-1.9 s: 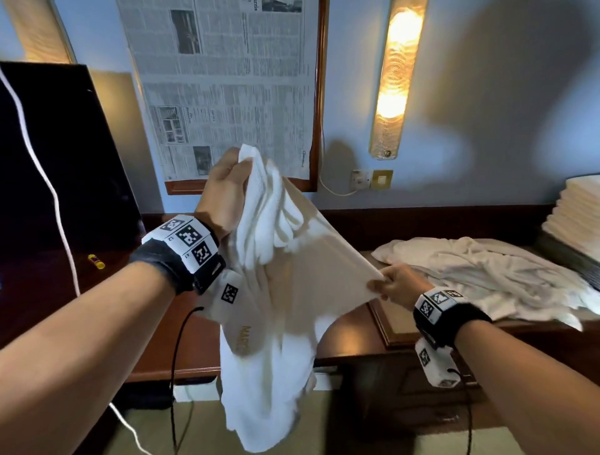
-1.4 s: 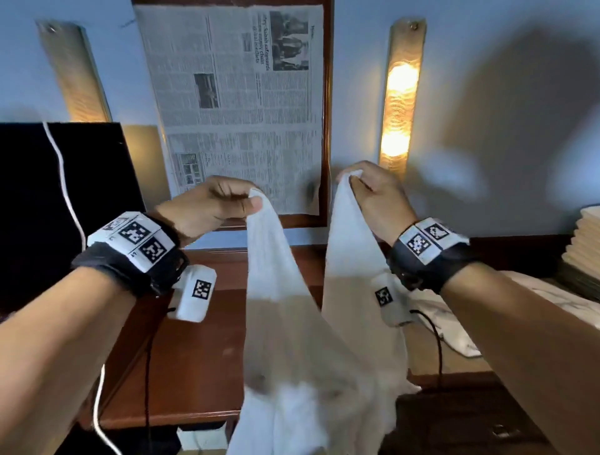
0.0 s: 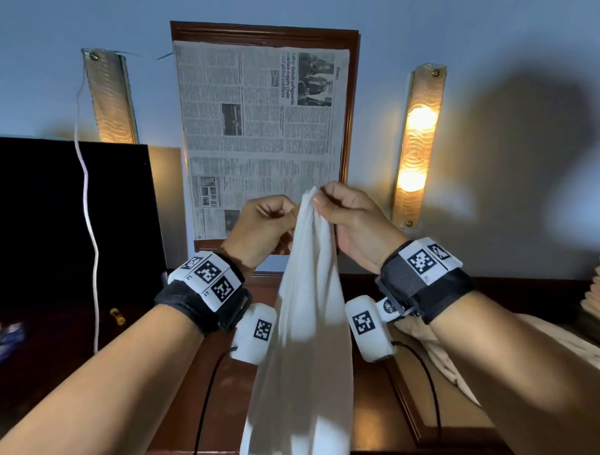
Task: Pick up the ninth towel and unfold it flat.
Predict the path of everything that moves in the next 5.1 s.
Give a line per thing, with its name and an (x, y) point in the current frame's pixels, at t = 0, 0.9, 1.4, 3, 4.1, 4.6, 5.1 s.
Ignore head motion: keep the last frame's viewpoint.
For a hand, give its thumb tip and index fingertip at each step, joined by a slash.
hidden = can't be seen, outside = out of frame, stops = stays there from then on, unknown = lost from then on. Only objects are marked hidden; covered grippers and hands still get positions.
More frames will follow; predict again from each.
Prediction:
white hotel towel with gold lettering: (305, 333) (347, 351) (334, 356) (287, 404) (400, 372) (421, 381) (397, 369)
left hand: (305, 210)/(298, 226) (318, 227)/(319, 243) (303, 232)/(310, 245) (257, 269)/(267, 277) (363, 329)/(359, 330) (374, 318)/(370, 328) (384, 324)/(371, 333)
right hand: (309, 199)/(312, 206) (386, 348)/(402, 362) (455, 403)/(453, 408) outside (385, 241)/(388, 250) (419, 275)/(418, 277) (411, 275)/(418, 284)

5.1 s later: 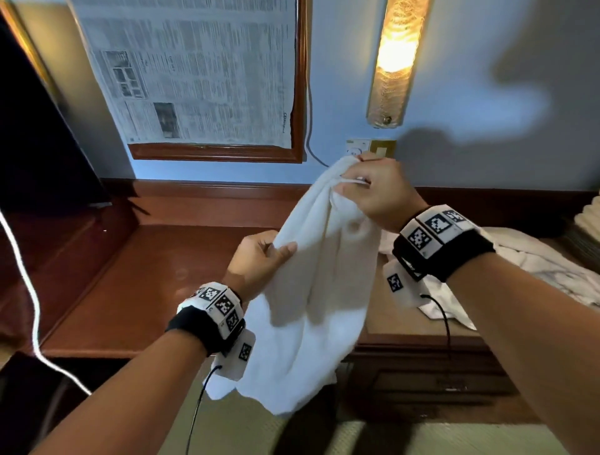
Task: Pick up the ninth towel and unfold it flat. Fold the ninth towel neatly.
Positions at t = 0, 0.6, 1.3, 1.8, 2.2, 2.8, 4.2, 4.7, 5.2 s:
white hotel towel with gold lettering: (305, 296) (308, 297) (192, 376) (177, 368) (181, 314) (234, 263) (238, 280) (238, 272) (237, 270)
left hand: (297, 245)/(289, 254) (184, 292)/(177, 306) (28, 317)/(37, 312) (9, 321)/(28, 307) (44, 251)/(47, 240) (151, 201)/(157, 202) (205, 276)/(202, 259) (205, 295)/(200, 274) (171, 339)/(166, 323)
right hand: (338, 183)/(347, 195) (365, 188)/(378, 200) (367, 323)/(368, 324) (368, 321)/(365, 312) (356, 256)/(364, 247) (327, 215)/(332, 211) (287, 273)/(300, 261) (282, 296)/(297, 280) (296, 333)/(310, 314)

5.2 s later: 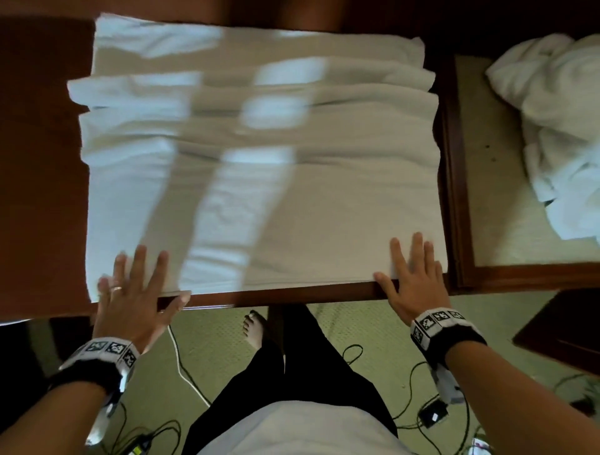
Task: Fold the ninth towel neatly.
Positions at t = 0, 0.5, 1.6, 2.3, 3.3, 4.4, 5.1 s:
white hotel towel with gold lettering: (262, 159) (264, 180) (264, 162) (264, 180) (266, 177) (269, 196) (273, 169)
left hand: (186, 295)/(164, 256) (180, 331)/(200, 284) (112, 155)/(103, 172) (189, 262)/(172, 226) (209, 238)/(201, 197) (197, 112)/(184, 87) (160, 54)/(161, 51)
right hand: (377, 274)/(395, 240) (391, 314)/(363, 279) (418, 163)/(408, 168) (361, 241)/(375, 211) (316, 234)/(326, 195) (356, 116)/(357, 103) (378, 59)/(379, 46)

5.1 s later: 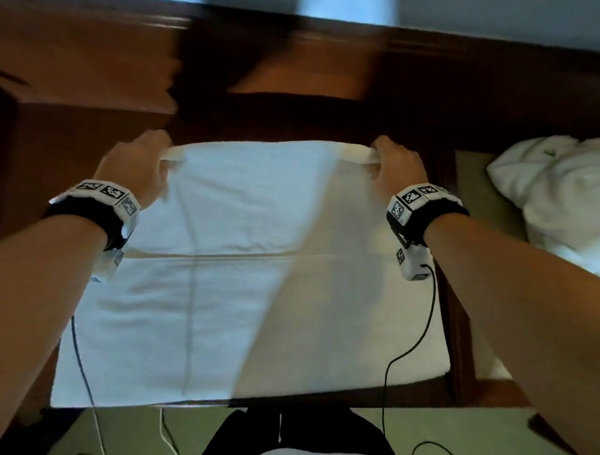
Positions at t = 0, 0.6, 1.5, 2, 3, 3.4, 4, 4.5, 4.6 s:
white hotel towel with gold lettering: (262, 267) (250, 344) (258, 298) (265, 300) (255, 309) (253, 309) (220, 320) (365, 237) (361, 240)
left hand: (163, 159)/(163, 156) (120, 360)/(125, 343) (178, 370)/(192, 337) (87, 381)/(102, 349) (233, 336)/(218, 294) (243, 334)/(228, 293) (211, 341)/(195, 298) (247, 333)/(246, 322) (262, 319)/(259, 321)
right hand: (374, 165)/(375, 153) (385, 338)/(391, 332) (419, 359)/(401, 322) (359, 352)/(345, 331) (262, 331)/(269, 291) (401, 326)/(412, 302) (390, 317)/(398, 314) (516, 120)/(542, 99) (473, 154)/(495, 135)

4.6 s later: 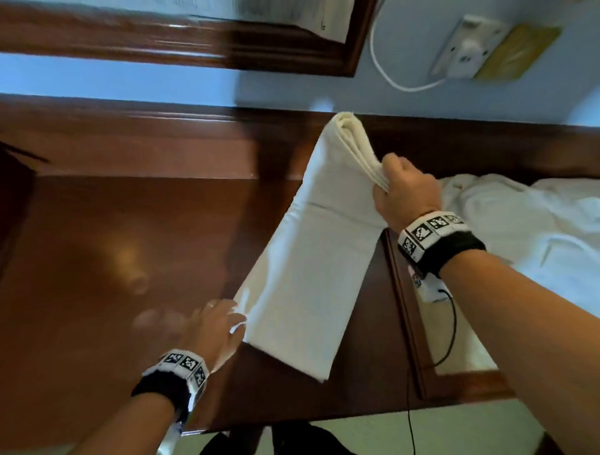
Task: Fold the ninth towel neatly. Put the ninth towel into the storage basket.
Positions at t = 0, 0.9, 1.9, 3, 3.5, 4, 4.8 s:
white hotel towel with gold lettering: (314, 253) (301, 297) (308, 298) (311, 293) (309, 342) (597, 422) outside
left hand: (241, 335)/(238, 340) (246, 328)/(247, 316) (283, 322)/(279, 290) (281, 297)/(253, 282) (290, 325)/(273, 305) (539, 363)/(502, 325) outside
right hand: (376, 183)/(386, 169) (328, 356)/(331, 341) (318, 330)/(326, 318) (334, 322)/(356, 330) (339, 347)/(356, 350) (595, 406)/outside outside

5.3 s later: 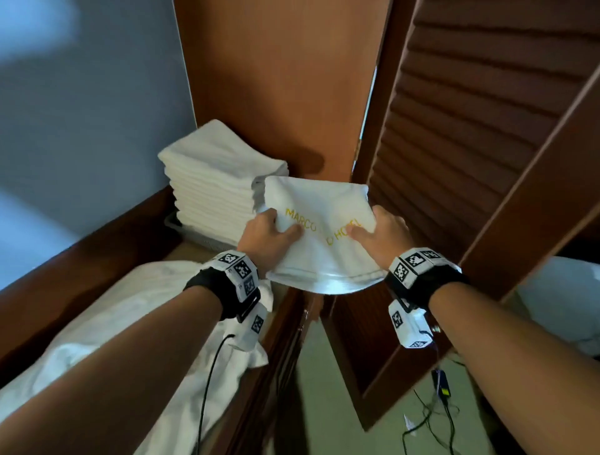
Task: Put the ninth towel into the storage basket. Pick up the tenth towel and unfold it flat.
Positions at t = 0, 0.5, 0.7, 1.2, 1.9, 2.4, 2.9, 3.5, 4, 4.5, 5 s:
white hotel towel with gold lettering: (321, 232) (263, 138) (240, 123) (228, 147) (223, 151) (222, 150) (205, 143) stops
white hotel towel with gold lettering: hidden hidden hidden hidden hidden hidden (168, 372) (120, 444) (111, 443) outside hidden
left hand: (300, 225)/(285, 229) (265, 152)/(252, 150) (251, 133)/(238, 135) (241, 153)/(229, 164) (216, 154)/(193, 140) (216, 157)/(196, 147) (124, 246)/(106, 258) (79, 429)/(57, 417) (30, 442)/(36, 437) outside unknown
right hand: (348, 227)/(366, 226) (289, 132)/(303, 130) (265, 115)/(277, 113) (258, 143)/(257, 139) (233, 160)/(230, 152) (234, 162)/(233, 155) (244, 161)/(245, 163) (160, 367)/(165, 366) (155, 361)/(147, 361) (11, 319)/outside unknown

